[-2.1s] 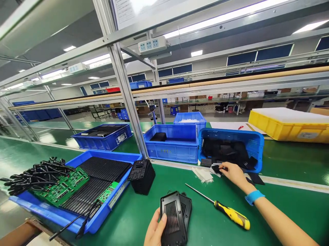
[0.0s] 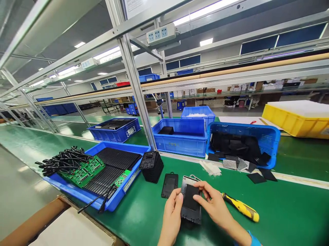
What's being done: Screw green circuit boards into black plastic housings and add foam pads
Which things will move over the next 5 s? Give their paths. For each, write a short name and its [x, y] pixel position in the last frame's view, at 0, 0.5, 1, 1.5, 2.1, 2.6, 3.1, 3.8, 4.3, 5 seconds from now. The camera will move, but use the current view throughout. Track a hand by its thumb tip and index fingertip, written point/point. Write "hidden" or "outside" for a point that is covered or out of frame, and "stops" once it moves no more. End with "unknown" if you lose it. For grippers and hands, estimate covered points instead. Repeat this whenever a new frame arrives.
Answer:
black vented plastic cover: [191, 200] [165, 183] [170, 184] [170, 184] [170, 184] hidden hidden hidden hidden hidden
black vented plastic cover: hidden [186, 204] [186, 204] [185, 202] [195, 204] [168, 182] [168, 183] [168, 183] hidden hidden
black vented plastic cover: hidden hidden hidden hidden hidden [185, 206] [186, 204] [186, 200] [168, 182] [169, 184]
black vented plastic cover: hidden hidden hidden hidden hidden hidden hidden hidden [185, 207] [187, 199]
black foam pad: [192, 197] [165, 183] [170, 184] [170, 184] [170, 184] hidden hidden hidden hidden hidden
black foam pad: [256, 178] [256, 178] [254, 176] [246, 174] [197, 202] [168, 182] [168, 183] [168, 183] hidden hidden
black foam pad: hidden hidden hidden hidden hidden hidden [213, 167] [188, 199] [168, 181] [169, 184]
left hand: [183, 194]/[186, 192] [163, 181]/[160, 177] [166, 183]/[163, 179] [176, 193]/[177, 191] [190, 198]/[188, 194] [163, 180]/[160, 177] [178, 195]/[180, 196] [186, 193]/[183, 191] [164, 178]/[159, 174] [188, 205]/[174, 182]
right hand: [194, 194]/[193, 187] [226, 177]/[222, 173] [254, 176]/[253, 175] [250, 173]/[247, 173] [198, 189]/[195, 189] [232, 167]/[228, 160] [219, 170]/[214, 169] [194, 207]/[187, 196] [240, 172]/[241, 173] [219, 182]/[214, 171]

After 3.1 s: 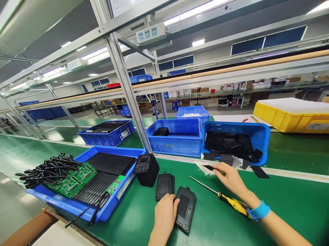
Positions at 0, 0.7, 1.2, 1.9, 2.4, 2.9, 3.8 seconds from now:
black vented plastic cover: [184, 207] [183, 203] [164, 185] [164, 187] [164, 187] [164, 187] hidden
black vented plastic cover: hidden hidden [182, 210] [184, 202] [193, 213] [191, 213] [165, 185]
black foam pad: [209, 167] [184, 203] [164, 185] [164, 187] [164, 187] [164, 187] hidden
black foam pad: hidden hidden hidden [213, 179] [193, 207] [192, 212] [165, 185]
left hand: [175, 198]/[177, 199] [182, 197]/[179, 194] [160, 182]/[155, 178] [185, 208]/[170, 185] [183, 203]/[185, 201] [181, 204]/[184, 200] [160, 180]/[156, 174]
right hand: [215, 170]/[209, 169] [191, 210]/[183, 199] [235, 170]/[236, 171] [215, 182]/[210, 171] [191, 190]/[186, 188] [201, 225]/[182, 208] [224, 164]/[223, 160]

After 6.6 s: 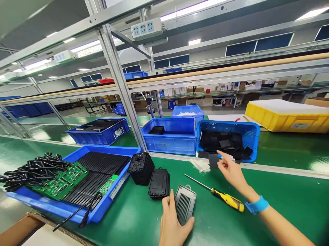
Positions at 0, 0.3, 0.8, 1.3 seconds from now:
black vented plastic cover: [184, 204] [186, 214] [184, 207] [179, 206]
black foam pad: [214, 161] [196, 181] [184, 204] [180, 204]
left hand: [186, 216]/[173, 191] [182, 202]/[185, 203] [174, 203]/[177, 196] [176, 206]/[175, 197]
right hand: [218, 163]/[215, 155] [201, 181]/[201, 174] [189, 200]/[186, 194] [183, 197]/[182, 193]

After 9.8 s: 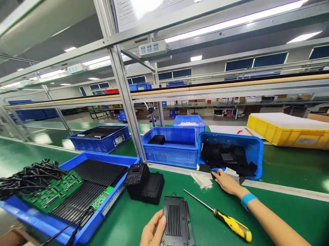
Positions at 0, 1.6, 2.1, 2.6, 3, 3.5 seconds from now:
black vented plastic cover: [174, 221] [166, 188] [151, 185] stops
black vented plastic cover: [189, 226] [189, 226] [185, 227] [181, 229] [178, 231] [173, 227]
black foam pad: hidden hidden hidden [227, 175] [183, 212] [173, 233]
left hand: [165, 216]/[169, 213] [171, 227]/[167, 215] unknown
right hand: [216, 179]/[211, 174] [168, 180]/[171, 173] [166, 174]/[168, 172] [232, 181]/[230, 177] [195, 209]/[186, 205] [179, 241]/[171, 228]

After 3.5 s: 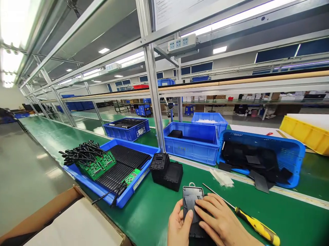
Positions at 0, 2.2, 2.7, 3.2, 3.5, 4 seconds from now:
black vented plastic cover: [194, 210] [174, 171] stops
black vented plastic cover: hidden [195, 208] [199, 211] [199, 213] [202, 215] [200, 212]
black foam pad: [198, 213] [174, 171] stops
black foam pad: hidden hidden [247, 195] [244, 200] [240, 194] [200, 209]
left hand: [192, 210]/[190, 199] [186, 201]/[187, 198] [191, 204]/[189, 199] [192, 206]/[191, 202] [195, 207]/[196, 204] [198, 214]/[194, 205]
right hand: [202, 222]/[194, 210] [253, 179]/[251, 178] [250, 186]/[244, 185] [245, 207]/[241, 192] [240, 190]/[236, 188] [210, 227]/[200, 221]

